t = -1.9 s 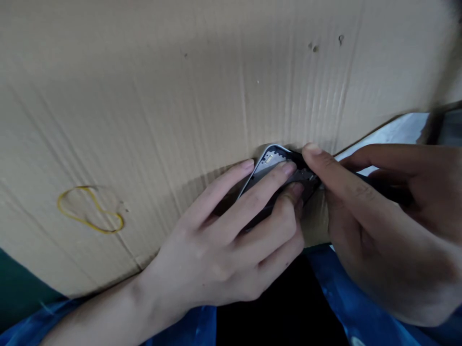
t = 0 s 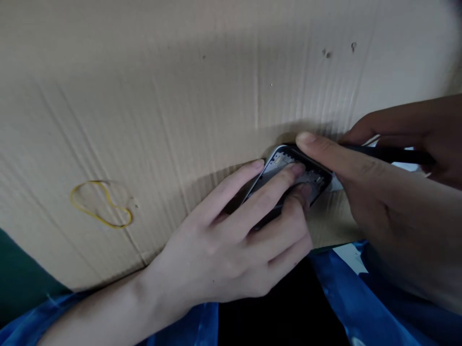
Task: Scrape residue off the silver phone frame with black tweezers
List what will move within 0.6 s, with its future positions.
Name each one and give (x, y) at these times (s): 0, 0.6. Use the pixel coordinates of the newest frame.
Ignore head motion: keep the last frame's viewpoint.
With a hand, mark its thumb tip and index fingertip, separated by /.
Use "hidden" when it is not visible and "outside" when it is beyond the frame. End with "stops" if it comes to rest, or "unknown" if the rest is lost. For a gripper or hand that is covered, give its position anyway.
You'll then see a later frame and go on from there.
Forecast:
left hand: (283, 230)/(296, 218) (283, 245)/(296, 214)
right hand: (336, 160)/(307, 145) (356, 168)/(316, 139)

